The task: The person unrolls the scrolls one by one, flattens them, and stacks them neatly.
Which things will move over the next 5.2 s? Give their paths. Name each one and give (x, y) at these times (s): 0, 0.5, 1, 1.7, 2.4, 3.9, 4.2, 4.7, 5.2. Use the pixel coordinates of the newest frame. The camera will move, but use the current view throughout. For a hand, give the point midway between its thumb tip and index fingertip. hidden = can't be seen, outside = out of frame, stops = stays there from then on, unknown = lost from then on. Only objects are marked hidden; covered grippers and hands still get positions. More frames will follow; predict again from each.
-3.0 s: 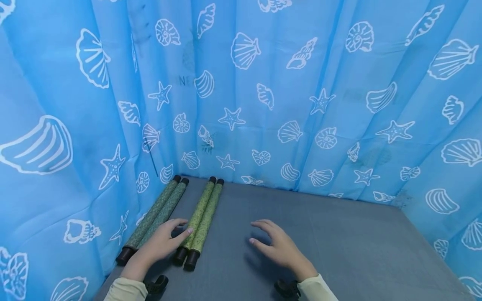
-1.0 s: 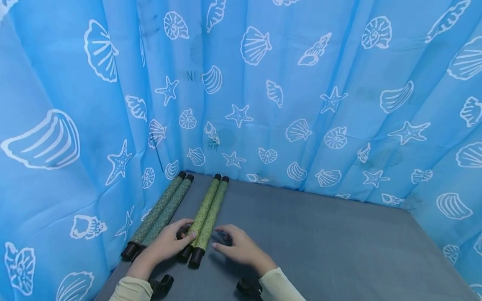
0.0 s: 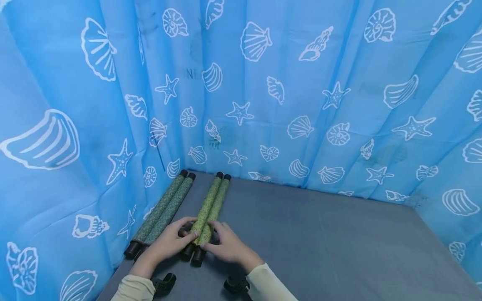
light green scroll with black end caps: (211, 212) (212, 212) (213, 212) (214, 213) (224, 215) (276, 222) (284, 223) (293, 226) (296, 227)
left hand: (204, 225) (205, 225) (206, 226) (208, 226) (221, 232) (277, 239) (287, 241) (298, 245) (302, 247)
right hand: (208, 232) (210, 229) (212, 228) (215, 227) (227, 232) (281, 239) (290, 241) (300, 244) (305, 247)

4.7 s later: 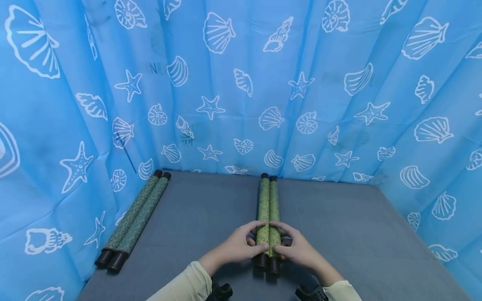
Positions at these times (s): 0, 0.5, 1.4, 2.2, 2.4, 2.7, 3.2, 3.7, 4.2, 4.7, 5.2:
left hand: (273, 233) (277, 234) (277, 235) (285, 236) (285, 237) (284, 239) (285, 240) (283, 242) (277, 243) (273, 242) (268, 242)
right hand: (275, 232) (280, 234) (280, 236) (287, 237) (287, 238) (284, 237) (285, 239) (285, 242) (287, 242) (289, 242) (293, 243)

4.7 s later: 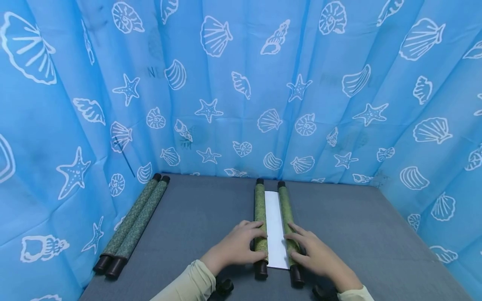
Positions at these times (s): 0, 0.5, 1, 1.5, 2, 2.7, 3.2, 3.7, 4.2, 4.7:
left hand: (273, 245) (268, 245) (265, 246) (261, 242) (260, 244) (257, 243) (250, 240) (248, 239) (247, 240) (238, 236)
right hand: (289, 245) (293, 246) (296, 246) (302, 247) (302, 247) (303, 250) (308, 247) (310, 246) (312, 247) (316, 246)

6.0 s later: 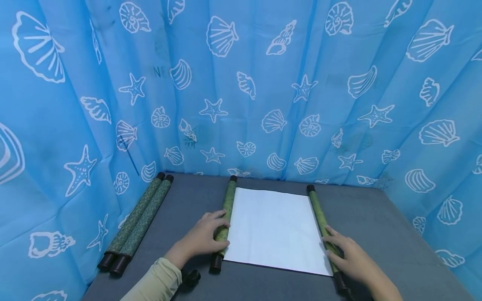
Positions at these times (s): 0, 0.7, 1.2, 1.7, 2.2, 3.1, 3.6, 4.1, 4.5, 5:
light green scroll with black end caps: (276, 224) (275, 224) (273, 225) (273, 225) (271, 224) (266, 221) stops
left hand: (236, 235) (232, 233) (224, 230) (223, 231) (217, 230) (205, 223) (201, 226) (198, 226) stops
right hand: (327, 247) (330, 249) (339, 247) (339, 253) (342, 250) (344, 242) (342, 244) (342, 242) (344, 241) (346, 241)

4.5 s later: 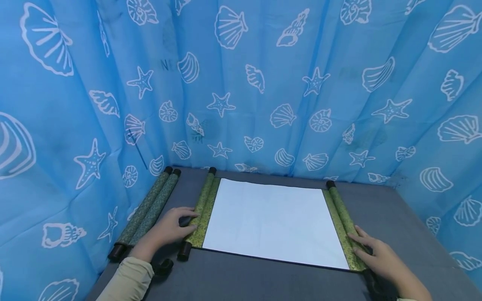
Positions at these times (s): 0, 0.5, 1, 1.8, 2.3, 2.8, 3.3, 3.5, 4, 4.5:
left hand: (203, 220) (201, 220) (203, 220) (203, 222) (202, 223) (194, 220) (189, 219) (187, 218) (179, 218) (174, 215)
right hand: (353, 241) (355, 241) (354, 241) (352, 244) (355, 240) (334, 229) (305, 229) (297, 230) (283, 230) (266, 231)

